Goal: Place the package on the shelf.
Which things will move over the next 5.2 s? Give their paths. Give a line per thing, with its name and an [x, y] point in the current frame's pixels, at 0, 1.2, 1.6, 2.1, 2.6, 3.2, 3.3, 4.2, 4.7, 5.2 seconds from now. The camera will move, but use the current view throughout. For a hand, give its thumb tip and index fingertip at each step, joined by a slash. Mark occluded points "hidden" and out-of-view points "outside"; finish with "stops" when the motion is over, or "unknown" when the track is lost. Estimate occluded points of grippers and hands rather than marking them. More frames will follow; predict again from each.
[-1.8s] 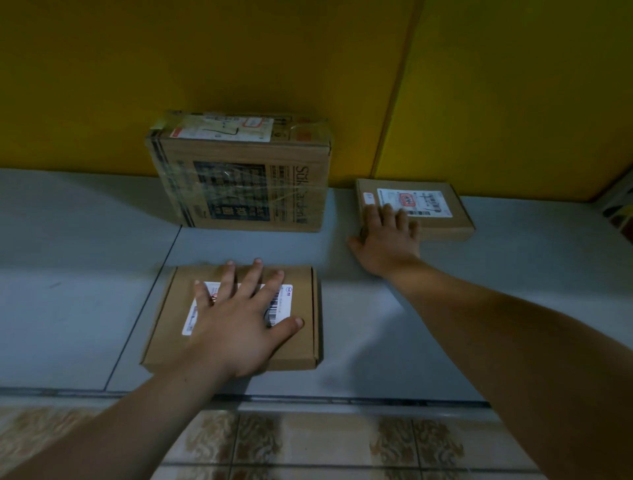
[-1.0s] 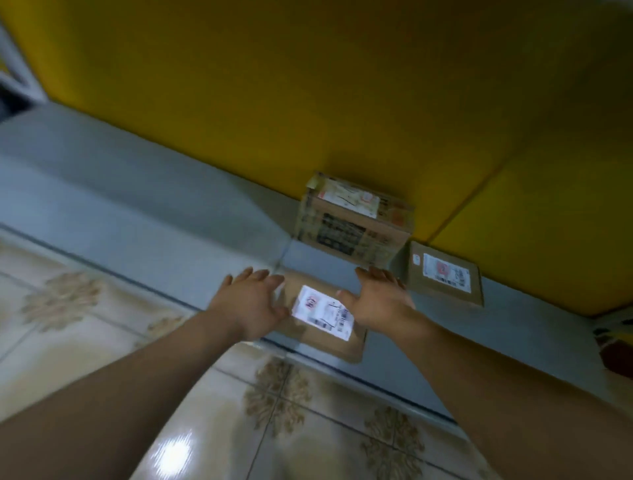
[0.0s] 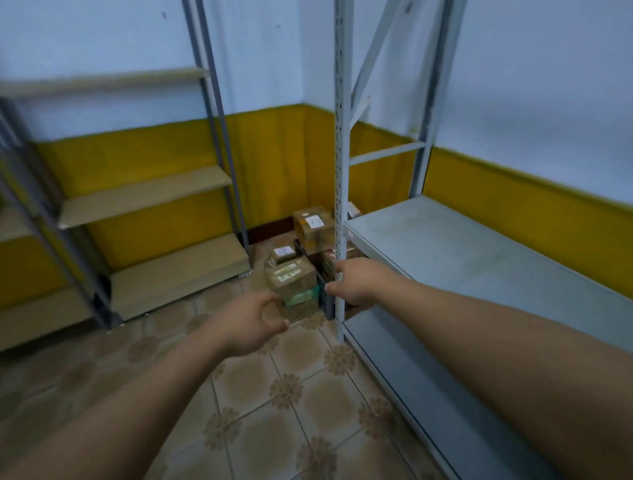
cardboard box with green print and orange tape, marked 1-4: [314, 229] [314, 229] [314, 229] [314, 229] [315, 226] [311, 209] [311, 200] [276, 131] [246, 121] [226, 166]
left hand: [291, 318]/[282, 290] [242, 195]/[246, 192] [265, 191]/[268, 194] [282, 195]/[283, 196] [306, 209]/[305, 212] [299, 192]/[301, 188] [297, 183]/[298, 180] [261, 129]/[261, 115] [231, 125]/[232, 117] [209, 159]/[225, 143]
right hand: [323, 281]/[335, 263] [277, 195]/[290, 198] [302, 195]/[312, 197] [307, 206]/[317, 214] [323, 219]/[335, 227] [316, 204]/[330, 209] [314, 194]/[324, 201] [280, 125]/[294, 115] [247, 114]/[251, 89] [218, 153]/[228, 141]

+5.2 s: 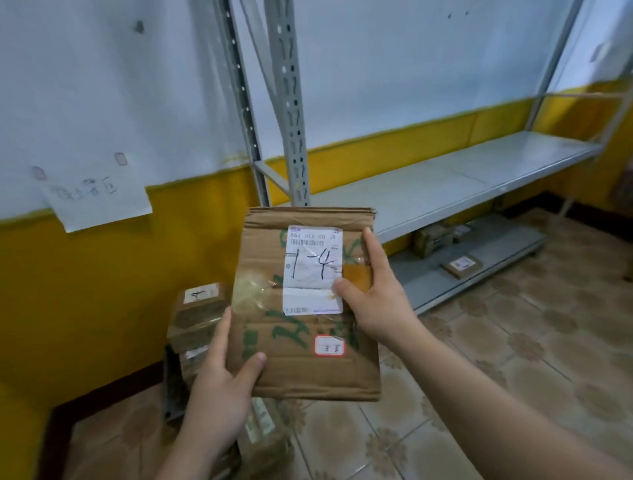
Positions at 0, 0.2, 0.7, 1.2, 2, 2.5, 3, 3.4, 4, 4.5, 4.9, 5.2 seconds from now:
cardboard box with green print and orange tape, marked 1-4: [307, 302] [396, 280] outside outside [581, 179] [477, 174] [381, 200] [350, 198] [331, 196] [327, 192] [325, 185] [325, 185]
left hand: [263, 343]/[229, 297] [371, 308]/[357, 262] [623, 264]/[631, 221] [612, 214]/[605, 189] [581, 171]/[567, 159] [490, 171]/[474, 159] [387, 187]/[371, 181] [353, 186]/[334, 186] [336, 177]/[321, 176] [336, 190]/[317, 174] [339, 187]/[319, 174] [335, 184]/[315, 173]
right hand: [334, 274]/[366, 221] [444, 253]/[475, 214] outside outside [611, 156]/[620, 146] [500, 149]/[498, 136] [403, 175]/[395, 163] [365, 172]/[358, 165] [346, 171]/[345, 168] [357, 185]/[359, 171] [374, 211]/[376, 202] [375, 211]/[376, 202]

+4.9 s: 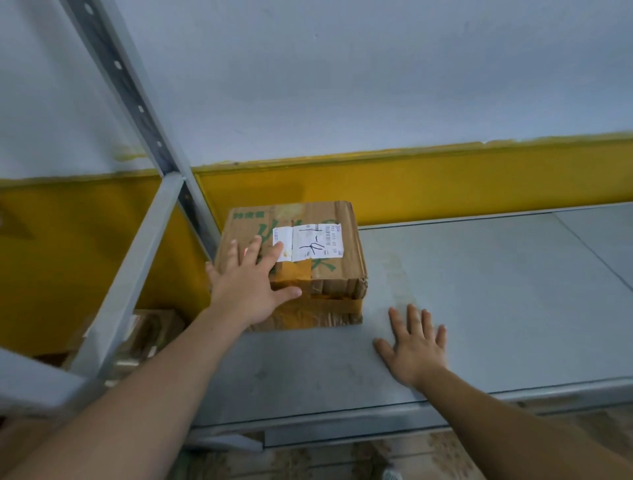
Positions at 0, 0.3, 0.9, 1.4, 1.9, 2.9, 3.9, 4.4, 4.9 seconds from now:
left hand: [302, 284]/[278, 235] [302, 268]/[279, 225] [302, 265]/[280, 223] [311, 287]/[289, 240] outside/[229, 413] outside outside outside outside
right hand: [376, 333]/[394, 303] [378, 335]/[395, 304] [380, 335]/[395, 304] [381, 339]/[392, 310] [309, 440]/[318, 401] outside outside/[161, 473] outside/[115, 466] outside

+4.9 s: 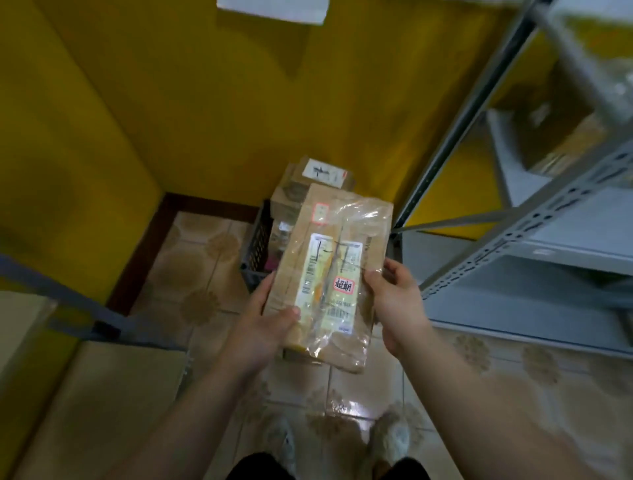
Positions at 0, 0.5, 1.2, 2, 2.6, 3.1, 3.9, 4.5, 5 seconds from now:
tape-wrapped cardboard box with yellowish label: [329, 277] [469, 327] outside outside outside outside outside outside outside
left hand: [295, 305]/[285, 272] [432, 444]/[456, 379] outside unknown
right hand: [366, 270]/[375, 258] outside unknown

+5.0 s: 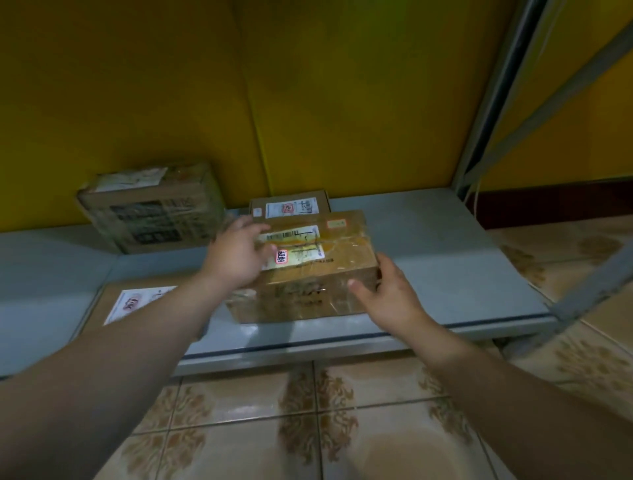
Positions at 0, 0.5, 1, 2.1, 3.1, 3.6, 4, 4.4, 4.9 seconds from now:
left hand: [279, 242]/[269, 221] [295, 291]/[292, 246] [271, 273]/[271, 231] unknown
right hand: [348, 276]/[360, 257] [366, 316]/[382, 286] [383, 302]/[406, 283] unknown

